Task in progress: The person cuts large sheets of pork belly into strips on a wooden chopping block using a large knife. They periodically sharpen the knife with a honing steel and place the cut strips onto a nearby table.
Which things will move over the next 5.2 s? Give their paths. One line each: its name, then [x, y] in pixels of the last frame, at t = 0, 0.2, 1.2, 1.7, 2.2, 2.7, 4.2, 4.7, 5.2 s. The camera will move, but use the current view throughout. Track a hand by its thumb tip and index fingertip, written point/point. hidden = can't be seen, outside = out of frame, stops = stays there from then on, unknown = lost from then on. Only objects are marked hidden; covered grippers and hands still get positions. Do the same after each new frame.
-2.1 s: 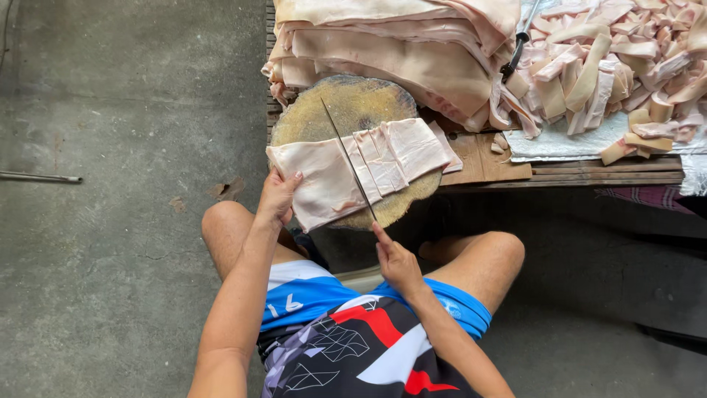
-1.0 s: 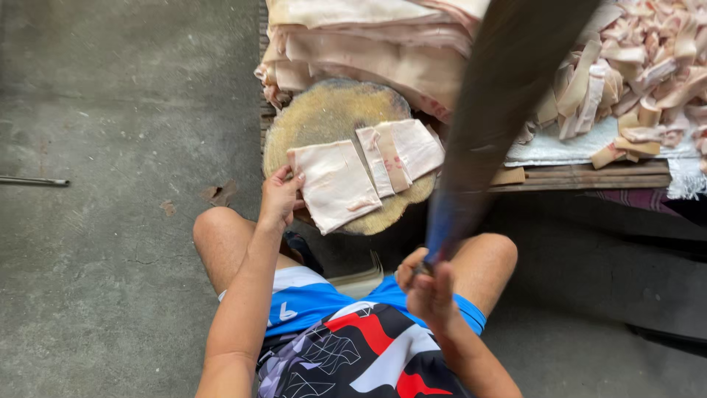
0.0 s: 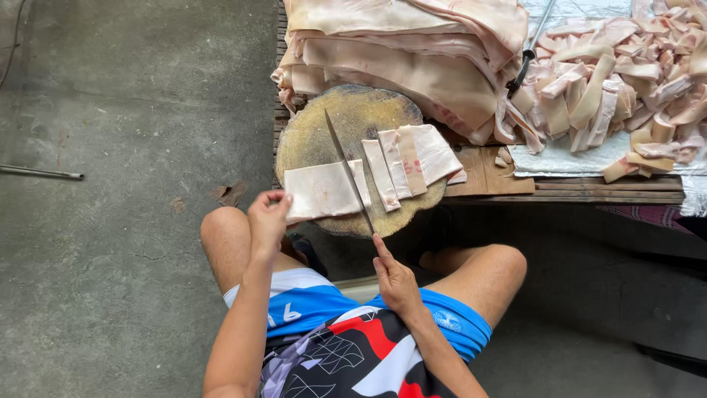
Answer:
large knife: [353, 182] [352, 174] [351, 156] [373, 146] [365, 130] [372, 164] [474, 166] [489, 174] [476, 175]
left hand: [292, 196]/[286, 194] [306, 213]/[303, 211] [311, 206]/[305, 206] [323, 190]/[322, 191] [320, 192]/[320, 196] [319, 197]/[320, 200] [352, 172]/[365, 165] [389, 175]/[433, 155] [377, 186]/[426, 158]
right hand: [376, 261]/[379, 234] [376, 253]/[377, 226] [379, 260]/[382, 234] [390, 235]/[394, 206] [392, 261]/[398, 228] [386, 243]/[390, 217] [454, 243]/[467, 217] [457, 234]/[471, 205] [448, 233]/[464, 207]

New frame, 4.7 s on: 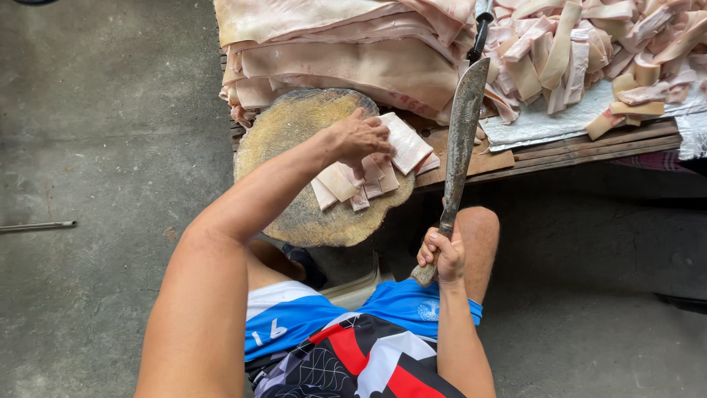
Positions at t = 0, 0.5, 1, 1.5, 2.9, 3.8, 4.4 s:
large knife: [457, 166] [445, 168] [438, 155] [464, 178] [514, 178] [498, 177] [469, 164]
bunch of pork strips: [356, 177] [360, 180] [348, 183] [350, 159] hidden hidden hidden
left hand: [356, 182]/[398, 153] [345, 197]/[393, 158] [320, 190]/[364, 169] [346, 178]/[345, 163] [419, 134]/[421, 109] [394, 142]/[394, 127] [313, 126]/[313, 127]
right hand: [433, 234]/[445, 200] [425, 233]/[439, 202] [419, 236]/[432, 206] [438, 245]/[451, 212] [471, 250]/[490, 220] [463, 250]/[475, 222] [449, 248]/[458, 223]

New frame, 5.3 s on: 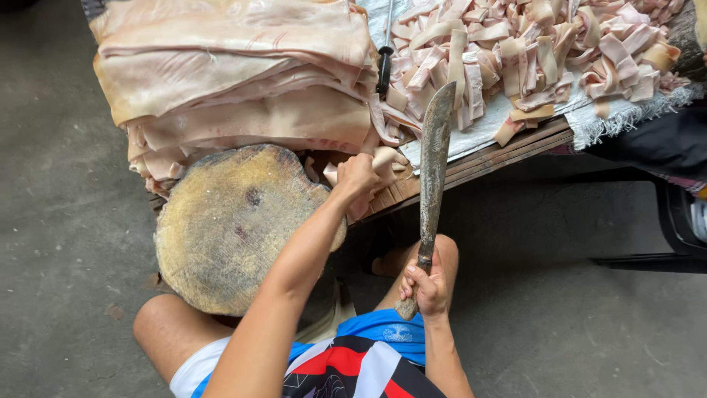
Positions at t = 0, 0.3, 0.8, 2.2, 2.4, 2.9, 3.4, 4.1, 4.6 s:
large knife: [432, 193] [412, 193] [301, 206] [291, 219] [293, 190] [295, 199] [290, 226] [300, 222] [299, 221]
short pork belly piece: [373, 177] [335, 213] [240, 265] [240, 287] [241, 286] [233, 271] [233, 291] [229, 287] [220, 290]
left hand: [384, 183]/[375, 165] [319, 220]/[328, 211] [186, 264]/[208, 240] [223, 258]/[223, 245] [224, 258]/[222, 243] [227, 251]/[225, 240] [227, 255]/[228, 243] [231, 254]/[230, 240] [236, 247]/[234, 236]
right hand: [412, 267]/[419, 239] [401, 272]/[409, 246] [344, 286]/[343, 255] [335, 289]/[327, 261] [357, 299]/[352, 264] [347, 277]/[343, 248] [332, 294]/[347, 294] [338, 290]/[352, 289] [341, 288]/[343, 294]

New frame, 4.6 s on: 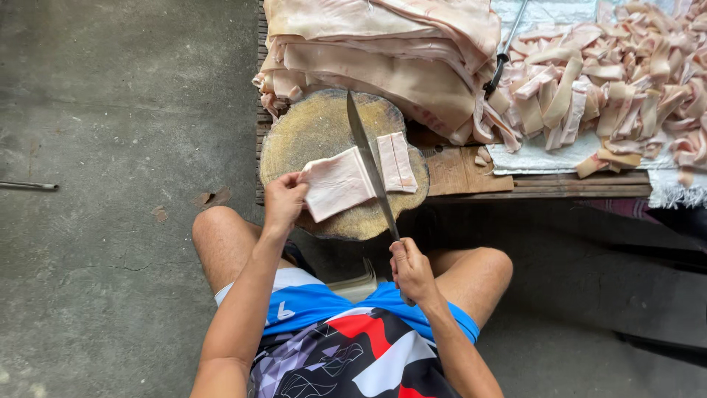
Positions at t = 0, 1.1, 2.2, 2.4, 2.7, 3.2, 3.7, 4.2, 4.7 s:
large knife: [376, 177] [401, 197] [386, 180] [387, 170] [351, 183] [351, 184] [353, 176] [379, 134] [404, 165]
bunch of pork strips: [395, 163] [395, 163] [395, 163] [395, 163] [395, 163] [395, 163] [395, 163] [395, 163] [357, 176]
left hand: [307, 186]/[306, 177] [309, 186]/[310, 180] [312, 176]/[312, 172] [317, 203]/[317, 204] [318, 204]/[317, 205] [317, 205]/[317, 206] [318, 199]/[318, 201] [307, 208]/[309, 210] [334, 184]/[342, 174]
right hand: [395, 244]/[390, 253] [409, 259]/[400, 255] [405, 243]/[397, 253] [403, 241]/[396, 250] [376, 249]/[375, 254] [384, 250]/[384, 251] [384, 256]/[378, 254] [396, 263]/[385, 263] [422, 254]/[408, 264]

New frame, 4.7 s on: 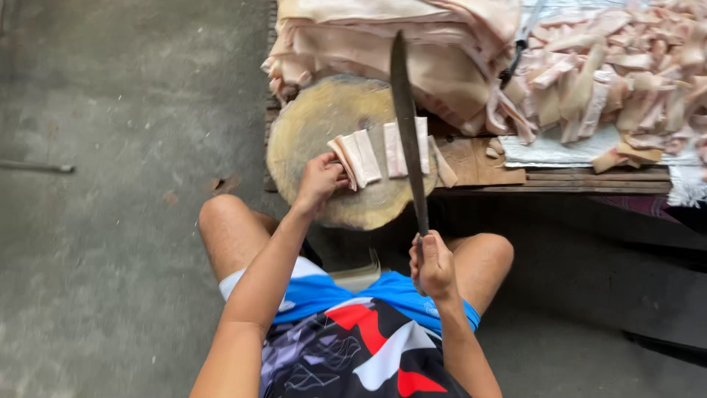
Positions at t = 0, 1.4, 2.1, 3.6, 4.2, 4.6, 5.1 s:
large knife: [412, 149] [503, 189] [542, 177] [535, 177] [407, 151] [420, 129] [389, 159]
bunch of pork strips: [362, 158] [481, 136] [603, 40] hidden hidden hidden hidden
long pork belly sheet: hidden [376, 30] [376, 30] outside [364, 156] [351, 169] [346, 170]
left hand: [340, 168]/[349, 158] [424, 200]/[432, 189] [545, 90]/[529, 71] outside [288, 187]/[293, 171] [280, 174]/[285, 165] [269, 174]/[271, 164]
right hand: [429, 240]/[415, 250] [485, 250]/[462, 250] [507, 239]/[480, 237] [520, 239]/[494, 238] [427, 230]/[436, 205] [439, 228]/[451, 193] [415, 234]/[415, 208]

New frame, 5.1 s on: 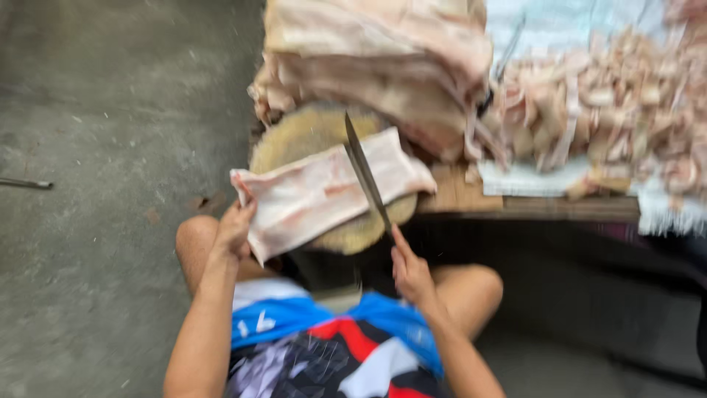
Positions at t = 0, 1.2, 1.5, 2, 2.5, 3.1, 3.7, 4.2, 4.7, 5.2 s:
large knife: [370, 182] [354, 196] [391, 173] [365, 167] [351, 190] [335, 189] [341, 200] [336, 181] [384, 171] [356, 215]
long pork belly sheet: [329, 192] [333, 201] [330, 192] [331, 202] [325, 194] [315, 207] [317, 210] [325, 201] [327, 201] [315, 211]
left hand: [252, 196]/[255, 185] [258, 212]/[263, 196] [268, 204]/[270, 186] [269, 206]/[270, 187] [263, 201]/[270, 186] [274, 200]/[276, 185] [273, 197]/[269, 179] [289, 189]/[293, 180] [289, 186]/[294, 178] [306, 183]/[297, 177]
right hand: [394, 256]/[395, 231] [373, 266]/[374, 241] [396, 263]/[401, 236] [391, 273]/[395, 242] [380, 268]/[381, 245] [356, 259]/[356, 232] [359, 268]/[359, 243] [365, 260]/[366, 235] [381, 275]/[377, 257] [388, 277]/[389, 250]

